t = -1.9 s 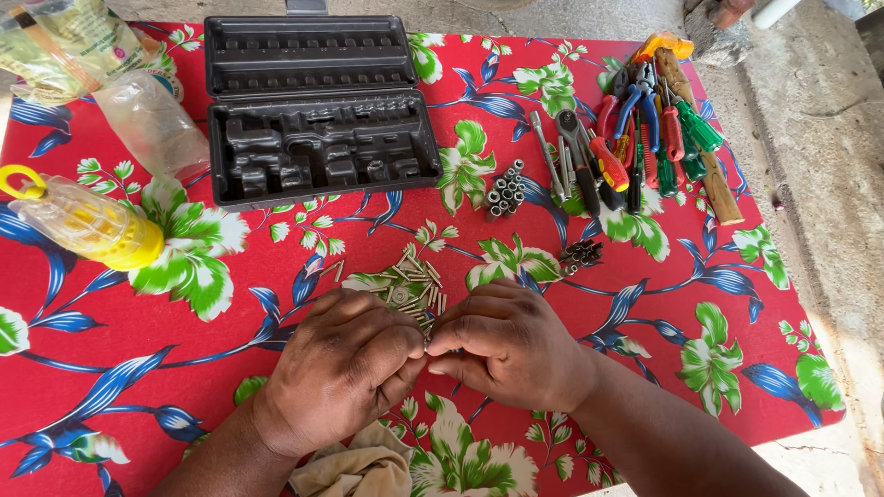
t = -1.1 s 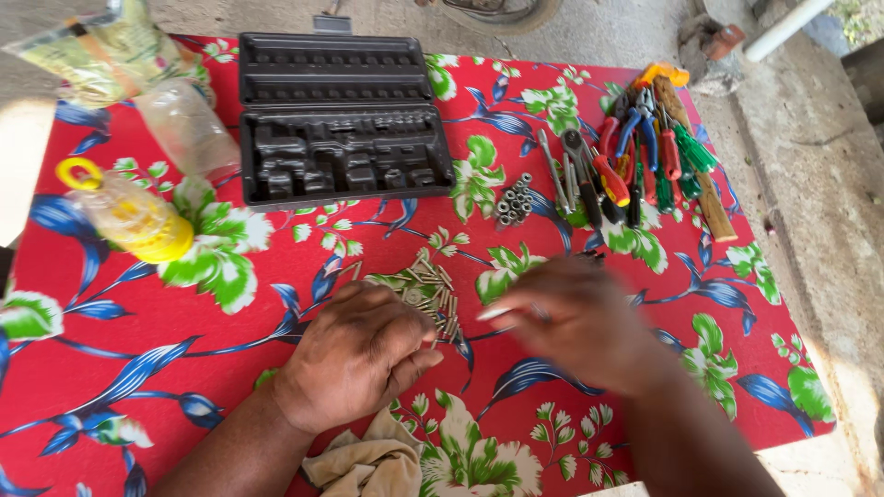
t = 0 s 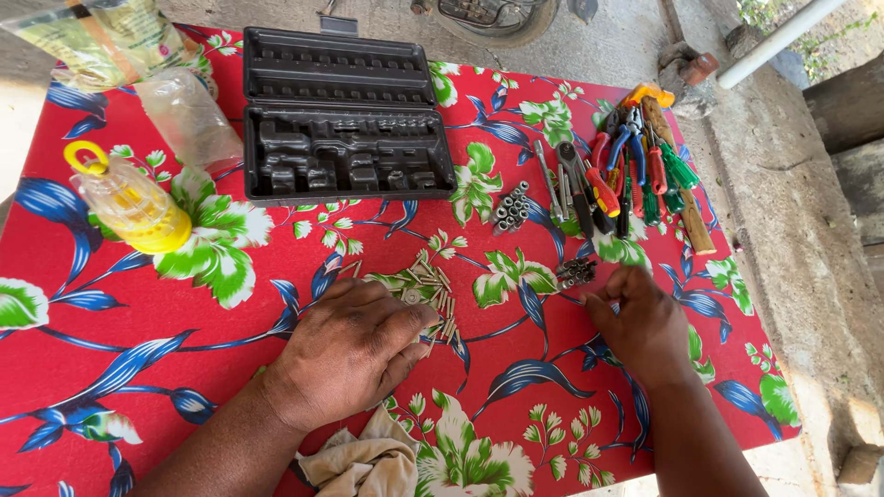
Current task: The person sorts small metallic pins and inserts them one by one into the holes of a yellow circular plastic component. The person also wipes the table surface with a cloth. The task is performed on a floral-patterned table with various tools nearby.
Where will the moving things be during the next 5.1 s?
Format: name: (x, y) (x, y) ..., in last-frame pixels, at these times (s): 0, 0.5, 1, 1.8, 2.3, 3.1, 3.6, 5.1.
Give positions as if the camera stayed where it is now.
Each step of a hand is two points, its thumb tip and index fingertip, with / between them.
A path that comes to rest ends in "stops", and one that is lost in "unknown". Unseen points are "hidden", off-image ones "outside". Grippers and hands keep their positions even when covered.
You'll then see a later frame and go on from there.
small silver hex socket: (581, 300) (548, 292) (489, 254) (488, 231) stops
silver socket with dark bit: hidden hidden hidden (524, 221) (602, 273) (580, 300) (567, 293) hidden
left hand: (424, 351)/(429, 312) (422, 353)/(431, 319) (421, 360)/(430, 325) (422, 358)/(432, 324) (418, 360)/(431, 326) (417, 359)/(429, 318) (387, 314)/(388, 280) (431, 365)/(410, 334)
right hand: (588, 299)/(617, 295) (550, 296)/(554, 285) (488, 258)/(492, 253) (526, 231)/(527, 217) (612, 271)/(611, 268) (594, 310)/(593, 299) (578, 319)/(566, 298) (417, 366)/(428, 337)

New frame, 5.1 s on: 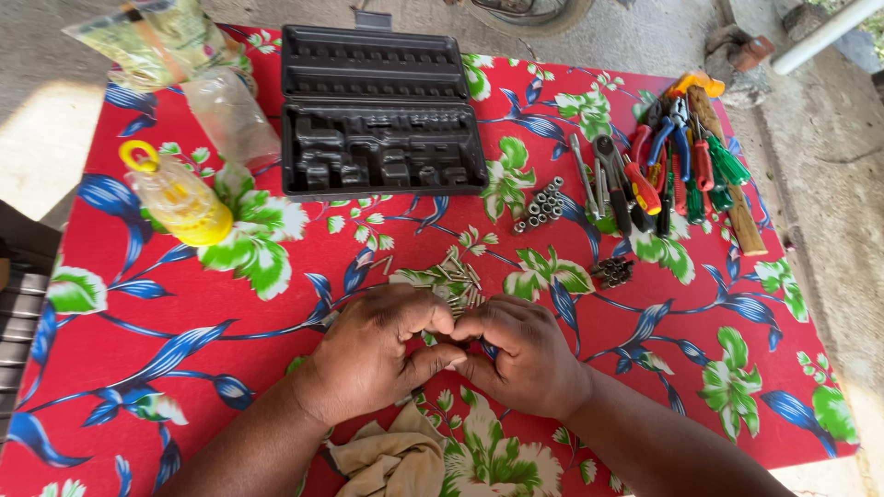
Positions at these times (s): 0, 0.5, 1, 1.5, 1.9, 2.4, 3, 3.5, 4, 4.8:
silver socket with dark bit: (453, 341) (628, 331) (630, 290) hidden hidden hidden hidden hidden hidden hidden
silver socket with dark bit: (420, 380) (420, 380) (420, 380) (420, 380) (426, 375) (495, 399) (615, 342) (623, 301) hidden hidden
left hand: (462, 361)/(442, 329) (433, 323)/(433, 285) (425, 311)/(424, 274) (409, 358)/(398, 340) (425, 397)/(417, 376) (489, 416)/(475, 390) (473, 384)/(483, 350) (440, 329)/(444, 295) (415, 400)/(415, 380) (429, 406)/(421, 389)
right hand: (449, 360)/(460, 333) (633, 333)/(633, 323) (637, 302)/(659, 279) (646, 302)/(679, 285) (620, 306)/(652, 295) (520, 433)/(522, 395) (615, 344)/(616, 332) (629, 310)/(656, 291) (631, 311)/(665, 299) (566, 375)/(580, 372)

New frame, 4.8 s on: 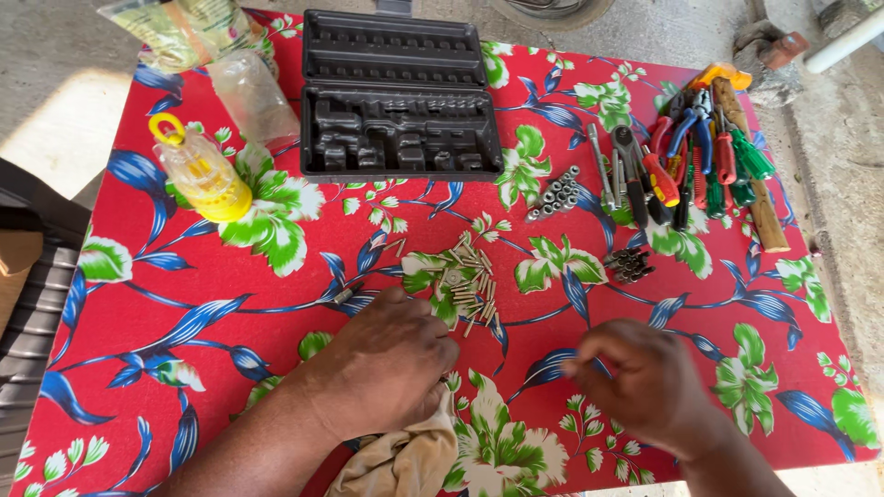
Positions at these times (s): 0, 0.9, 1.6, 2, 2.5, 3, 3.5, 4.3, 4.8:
silver socket with dark bit: hidden (477, 330) (670, 303) (642, 286) hidden hidden hidden hidden hidden
small silver hex socket: hidden hidden hidden hidden hidden hidden (504, 387) (546, 298) (540, 235)
left hand: (432, 387)/(425, 370) (488, 353)/(467, 320) (438, 311)/(440, 272) (434, 305)/(435, 261) (394, 288)/(396, 273) (413, 368)/(404, 350) (487, 398)/(501, 378) (464, 345)/(458, 318) (398, 283)/(390, 263)
right hand: (572, 363)/(586, 360) (486, 343)/(495, 323) (669, 306)/(680, 296) (644, 297)/(672, 283) (661, 306)/(689, 307) (671, 300)/(705, 302) (512, 411)/(531, 385) (549, 308)/(559, 297) (540, 239)/(548, 238)

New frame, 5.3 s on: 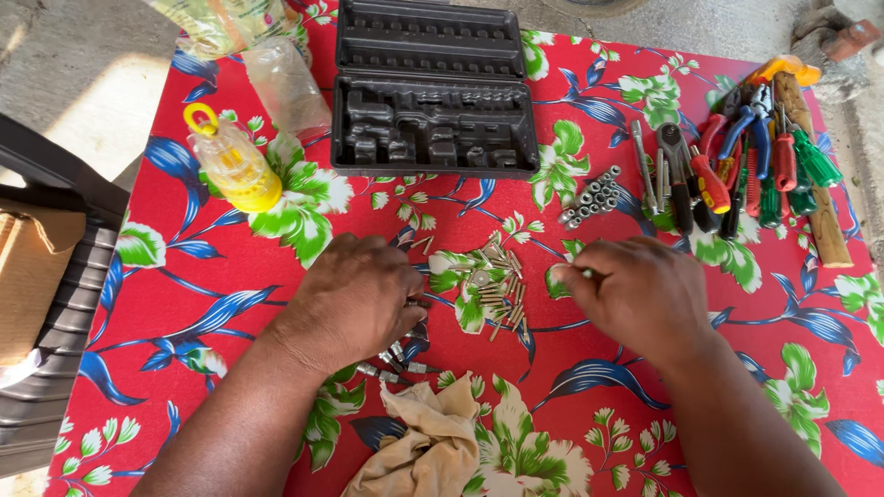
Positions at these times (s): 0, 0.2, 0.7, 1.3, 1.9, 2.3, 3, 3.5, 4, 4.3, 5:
silver socket with dark bit: (413, 302) (441, 302) (499, 340) (681, 340) (679, 307) hidden hidden hidden hidden hidden hidden
small silver socket: hidden hidden hidden hidden hidden hidden (486, 330) (501, 330) (597, 249) (606, 245) (581, 235)
left hand: (418, 321)/(408, 295) (440, 314)/(427, 299) (500, 362)/(489, 314) (423, 283)/(421, 257) (411, 303)/(403, 291) (410, 316)/(411, 312) (477, 341)/(475, 323) (485, 348)/(482, 326) (458, 299)/(469, 266) (451, 291)/(460, 261) (380, 236)/(381, 234)
right hand: (559, 269)/(583, 271) (528, 303)/(547, 291) (503, 359)/(509, 339) (689, 342)/(696, 328) (681, 317)/(722, 303) (700, 312)/(738, 324) (552, 368)/(557, 337) (506, 338)/(503, 324) (593, 258)/(605, 234) (603, 251)/(617, 231) (594, 262)/(580, 237)

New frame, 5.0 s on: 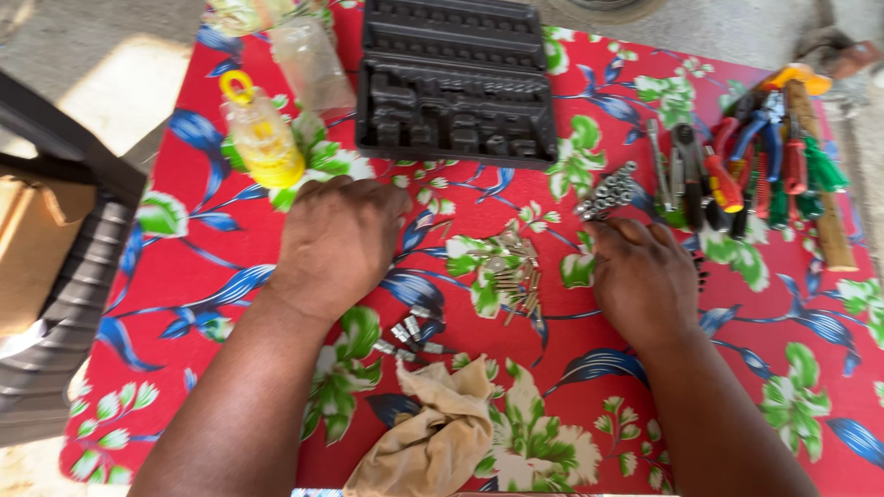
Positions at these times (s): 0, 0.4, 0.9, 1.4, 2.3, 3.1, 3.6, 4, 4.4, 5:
silver socket with dark bit: hidden (392, 262) (508, 316) (590, 311) (704, 297) hidden hidden hidden hidden hidden
silver socket with dark bit: hidden hidden hidden hidden hidden (505, 332) (608, 355) (702, 306) (702, 312) hidden
left hand: (392, 218)/(392, 217) (387, 272)/(381, 256) (494, 332)/(488, 301) (474, 302)/(482, 263) (416, 256)/(424, 244) (506, 355)/(503, 333) (504, 367)/(531, 323) (498, 326)/(515, 286) (432, 282)/(434, 264) (410, 328)/(426, 315)
right hand: (601, 251)/(588, 226) (591, 258)/(593, 247) (511, 344)/(521, 320) (591, 322)/(596, 312) (704, 310)/(720, 298) (615, 373)/(628, 351) (611, 359)/(614, 345) (705, 316)/(738, 301) (698, 317)/(724, 311) (713, 310)/(744, 316)

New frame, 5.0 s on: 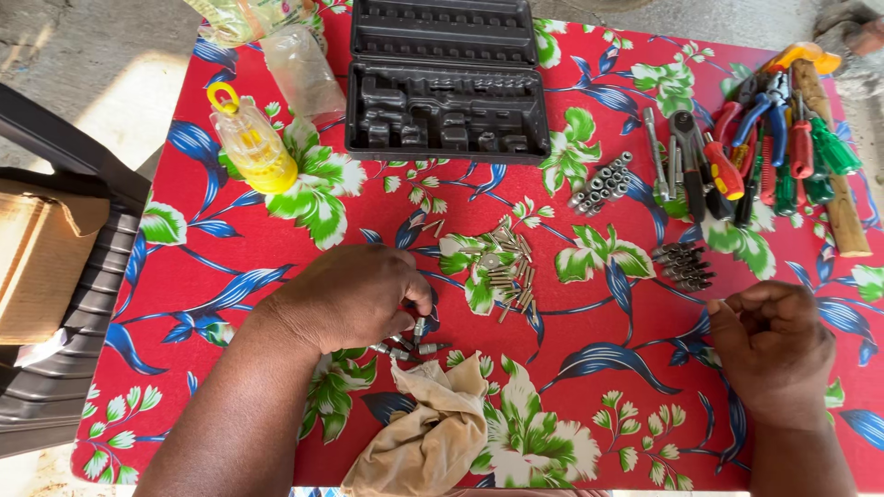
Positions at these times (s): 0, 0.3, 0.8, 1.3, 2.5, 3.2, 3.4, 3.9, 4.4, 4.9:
silver socket with dark bit: (418, 329) (427, 327) (431, 330) hidden (703, 298) (730, 301) (735, 291) (707, 275) hidden hidden
left hand: (404, 329)/(420, 315) (412, 330)/(440, 323) (416, 347)/(449, 325) (442, 325)/(446, 296) (472, 288)/(463, 272) (461, 297)/(462, 272) stops
right hand: (716, 304)/(748, 310) (705, 301)/(740, 302) (685, 311)/(716, 309) (620, 337)/(648, 329) (704, 309)/(722, 311) (737, 309)/(745, 304) (743, 295)/(746, 287) (713, 284)/(719, 276) (696, 300)/(690, 283) (655, 333)/(673, 319)

